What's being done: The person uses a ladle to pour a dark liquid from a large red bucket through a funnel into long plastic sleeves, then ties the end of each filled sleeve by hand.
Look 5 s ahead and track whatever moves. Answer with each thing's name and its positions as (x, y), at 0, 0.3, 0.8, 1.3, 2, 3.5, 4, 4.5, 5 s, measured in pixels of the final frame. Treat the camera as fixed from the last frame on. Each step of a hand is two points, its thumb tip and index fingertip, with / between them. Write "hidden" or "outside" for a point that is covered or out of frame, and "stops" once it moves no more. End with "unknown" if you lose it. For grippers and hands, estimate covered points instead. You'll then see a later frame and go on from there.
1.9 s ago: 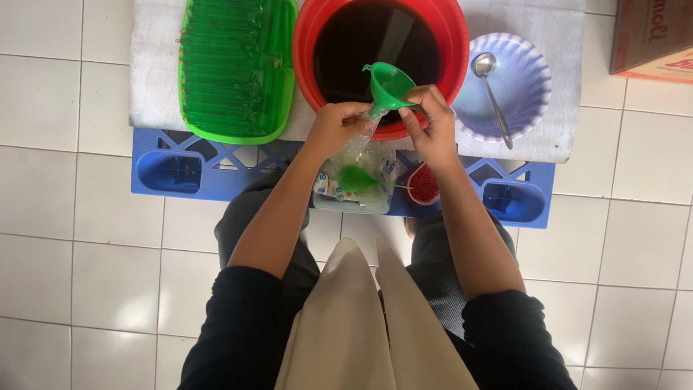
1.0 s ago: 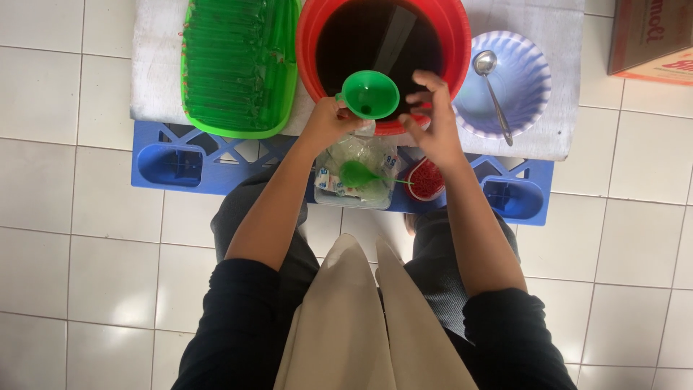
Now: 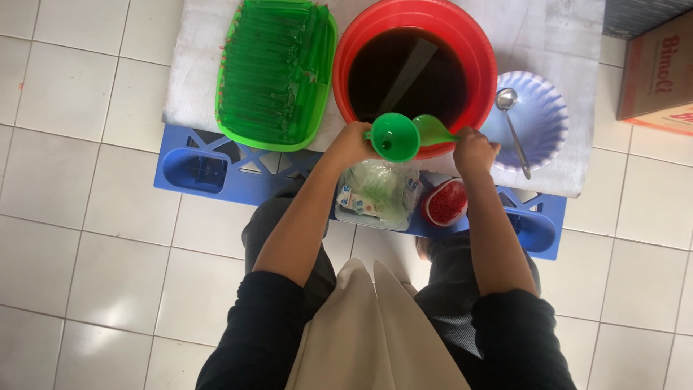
green plastic ladle: (431, 130) (419, 124) (428, 104) (418, 133) (427, 130) (435, 100) (418, 129) (432, 96) (418, 129)
left hand: (391, 157)/(383, 143) (392, 167)/(389, 150) (389, 164)/(383, 149) (393, 163)/(387, 151) (394, 160)/(387, 149) (398, 166)/(394, 152) stops
right hand: (463, 142)/(462, 141) (443, 131)/(443, 133) (452, 125)/(453, 119) (457, 151)/(455, 142) (453, 139)/(450, 135) (467, 123)/(469, 118) (443, 140)/(441, 138) (464, 123)/(466, 117) (459, 142)/(457, 138)

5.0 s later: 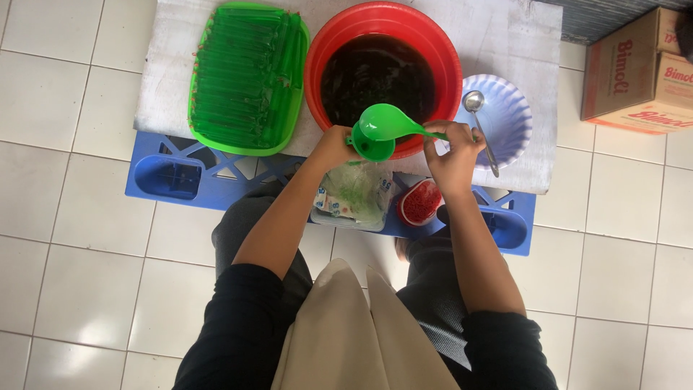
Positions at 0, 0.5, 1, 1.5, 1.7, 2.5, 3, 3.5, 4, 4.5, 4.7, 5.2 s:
green plastic ladle: (384, 122) (399, 117) (387, 116) (388, 128) (384, 131) (389, 128) (397, 105) (402, 111) (391, 133) (389, 104) (394, 100) (378, 142)
right hand: (427, 136)/(425, 131) (427, 135)/(425, 130) (410, 139)/(414, 133) (426, 154)/(429, 145) (423, 153)/(424, 147) (412, 142)/(409, 139) (426, 133)/(428, 126) (435, 139)/(435, 132) (416, 143)/(410, 139) (415, 129)/(414, 124) (425, 129)/(425, 122) (419, 159)/(416, 152)

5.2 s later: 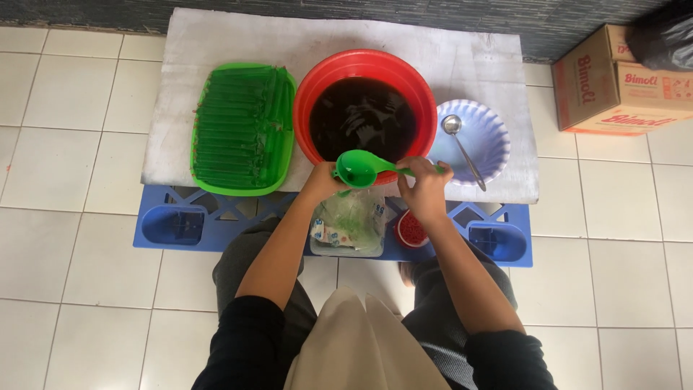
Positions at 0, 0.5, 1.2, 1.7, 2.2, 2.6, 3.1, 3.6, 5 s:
green plastic ladle: (362, 165) (381, 132) (374, 147) (376, 139) (375, 137) (377, 156) (370, 148) (372, 145) (375, 142)
right hand: (401, 176)/(397, 169) (410, 149)/(408, 143) (401, 160)/(398, 157) (412, 161)/(410, 154) (412, 160)/(408, 151) (402, 165)/(398, 161) (396, 162)/(394, 158) (410, 163)/(406, 157) (405, 157)/(403, 153)

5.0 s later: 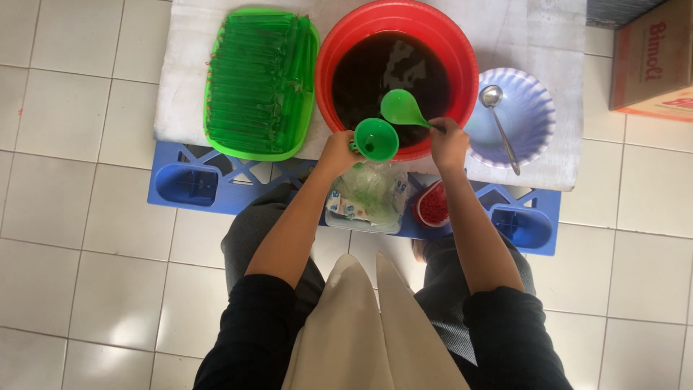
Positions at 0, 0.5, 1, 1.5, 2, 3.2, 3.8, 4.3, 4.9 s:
green plastic ladle: (402, 108) (386, 132) (409, 121) (399, 125) (406, 99) (396, 133) (402, 102) (382, 132) (401, 131)
right hand: (433, 128)/(431, 123) (430, 150)/(424, 145) (441, 134)/(436, 130) (425, 139)/(422, 135) (442, 125)/(440, 119) (419, 141)/(414, 138) (438, 125)/(435, 119) (428, 145)/(422, 142) (428, 140)/(423, 136)

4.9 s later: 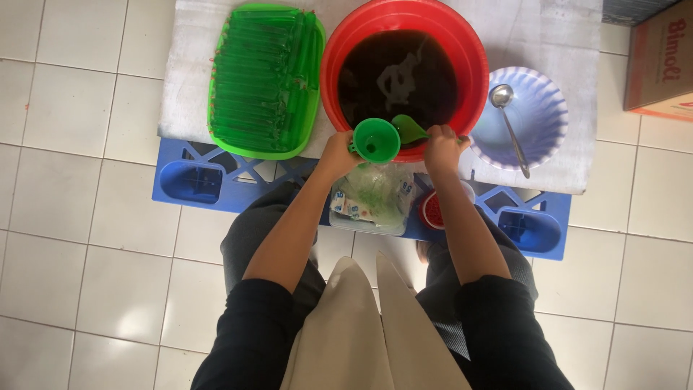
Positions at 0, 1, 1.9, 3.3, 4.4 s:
green plastic ladle: (408, 129) (404, 135) (406, 130) (417, 111) (393, 195)
right hand: (435, 139)/(430, 135) (446, 156)/(440, 150) (430, 142)/(426, 139) (455, 141)/(450, 135) (407, 169)/(425, 141)

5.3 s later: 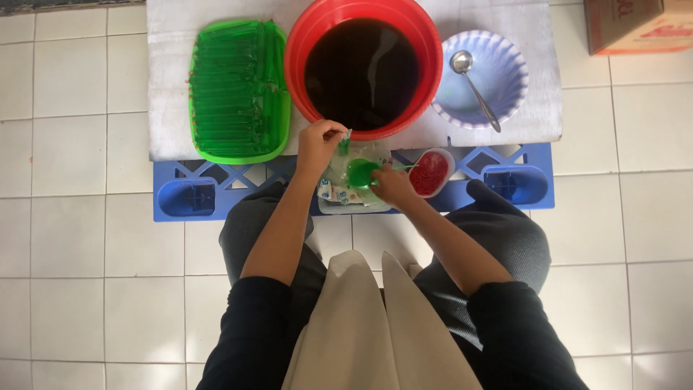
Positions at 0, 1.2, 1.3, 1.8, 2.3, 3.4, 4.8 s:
long clear plastic sleeve: (344, 145) (370, 134) (369, 135) (361, 141) (358, 148) (371, 135) (366, 124)
left hand: (344, 133)/(346, 130) (359, 123)/(363, 121) (359, 124)/(364, 124) (354, 129)/(357, 126) (353, 134)/(355, 132) (348, 107)/(357, 112) (365, 105)/(368, 100)
right hand: (370, 187)/(371, 181) (436, 168)/(431, 171) (435, 168)/(430, 170) (438, 162)/(437, 161) (448, 153)/(447, 149) (376, 122)/(377, 122) (372, 106)/(369, 103)

